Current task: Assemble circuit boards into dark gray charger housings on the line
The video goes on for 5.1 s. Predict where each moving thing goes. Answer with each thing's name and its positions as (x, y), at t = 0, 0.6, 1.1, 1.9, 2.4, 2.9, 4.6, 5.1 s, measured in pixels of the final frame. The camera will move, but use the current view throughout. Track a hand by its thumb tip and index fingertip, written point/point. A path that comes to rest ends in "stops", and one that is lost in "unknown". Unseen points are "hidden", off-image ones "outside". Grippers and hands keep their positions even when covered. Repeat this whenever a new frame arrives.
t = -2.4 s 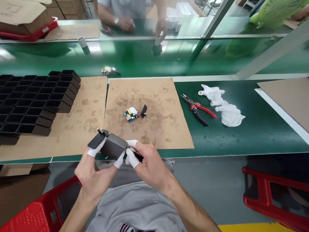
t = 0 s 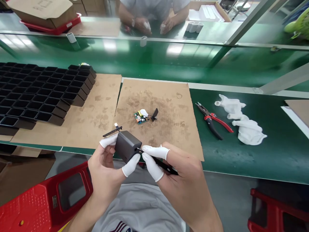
dark gray charger with plug cap: (127, 146) (125, 149) (121, 150) (124, 142) (130, 138) (133, 139) (138, 139) (136, 142)
black tweezers: (161, 163) (153, 162) (149, 165) (153, 160) (186, 136) (186, 136) (186, 143) (186, 143)
left hand: (136, 152)/(120, 138) (131, 153)/(116, 141) (125, 155)/(112, 142) (129, 146)/(119, 133) (137, 148)/(125, 134) (141, 150)/(129, 137) unknown
right hand: (148, 153)/(140, 154) (141, 154)/(131, 153) (138, 157)/(127, 152) (145, 152)/(137, 146) (180, 131)/(178, 127) (180, 132)/(178, 128) (129, 147)/(135, 132) (126, 152)/(131, 143)

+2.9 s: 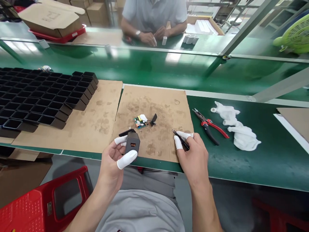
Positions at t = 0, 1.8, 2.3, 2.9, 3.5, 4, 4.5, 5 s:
dark gray charger with plug cap: (133, 142) (137, 143) (135, 146) (138, 145) (139, 141) (148, 146) stops
right hand: (177, 137)/(176, 133) (128, 151)/(134, 136) (125, 156)/(130, 147) (140, 152)/(137, 145) (146, 152)/(136, 142) (156, 152)/(148, 141) stops

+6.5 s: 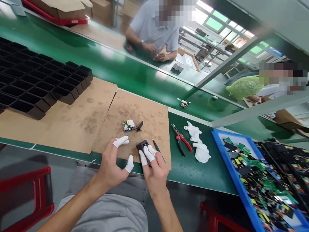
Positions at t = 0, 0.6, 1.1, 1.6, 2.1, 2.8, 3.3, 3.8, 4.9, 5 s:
dark gray charger with plug cap: (142, 148) (176, 147) (152, 150) (144, 149) (206, 144) (187, 92) (160, 76) stops
green circuit board with black plug cap: (184, 104) (184, 104) (184, 104) (184, 104) (184, 104) (184, 104) (147, 73) (122, 62) (179, 120) (176, 126)
left hand: (127, 153)/(127, 139) (131, 152)/(129, 143) (131, 152)/(129, 143) (130, 151)/(128, 143) (131, 153)/(128, 144) (132, 156)/(133, 146) unknown
right hand: (142, 155)/(144, 149) (171, 149)/(164, 144) (148, 155)/(146, 147) (143, 155)/(146, 149) (182, 146)/(176, 141) (174, 96)/(177, 95) (155, 87)/(159, 87) (135, 73)/(139, 73) (179, 128)/(171, 115) (181, 133)/(173, 117)

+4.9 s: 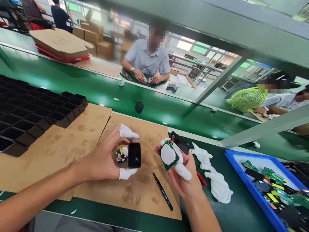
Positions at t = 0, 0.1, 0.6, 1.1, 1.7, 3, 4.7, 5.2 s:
dark gray charger housing: (135, 155) (135, 157) (136, 163) (131, 178) (132, 183) (129, 168) hidden (130, 170)
green circuit board with black plug cap: (169, 155) (170, 160) (177, 165) (174, 162) (171, 161) (144, 183) (140, 180) (148, 181)
left hand: (136, 167)/(140, 140) (136, 169)/(141, 148) (135, 175)/(141, 151) (137, 188)/(132, 168) (129, 187)/(128, 175) (131, 171)/(138, 155) unknown
right hand: (173, 163)/(164, 141) (176, 170)/(165, 144) (189, 179)/(174, 143) (174, 165)/(164, 141) (172, 166)/(167, 143) (133, 189)/(140, 156) (131, 188)/(136, 156) (135, 188)/(143, 155)

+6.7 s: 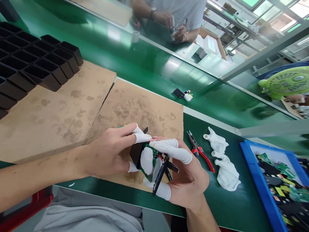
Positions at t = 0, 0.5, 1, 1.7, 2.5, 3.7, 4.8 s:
green circuit board with black plug cap: (149, 162) (149, 160) (150, 159) (148, 157) (162, 167) (149, 161) (151, 150)
left hand: (136, 155)/(149, 141) (137, 155)/(147, 147) (139, 157)/(141, 153) (139, 164)/(142, 152) (140, 160)/(151, 144) (137, 158)/(145, 149) (150, 166)/(147, 151)
right hand: (142, 176)/(156, 147) (144, 171)/(155, 145) (140, 174)/(157, 143) (144, 174)/(158, 142) (151, 182)/(171, 140) (145, 171)/(157, 145) (140, 167)/(155, 136)

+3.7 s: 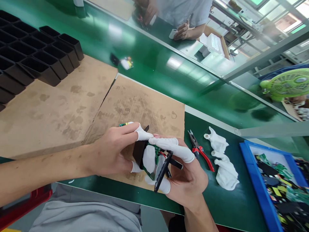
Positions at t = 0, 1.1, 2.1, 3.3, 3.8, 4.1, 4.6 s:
dark gray charger housing: (140, 153) (142, 149) (143, 169) hidden hidden hidden hidden
green circuit board with black plug cap: (152, 160) (153, 149) (157, 195) hidden hidden hidden hidden
left hand: (138, 157)/(147, 148) (152, 164)/(149, 149) (137, 162)/(162, 157) unknown
right hand: (146, 169)/(161, 144) (142, 166)/(158, 134) (143, 200)/(178, 193) unknown

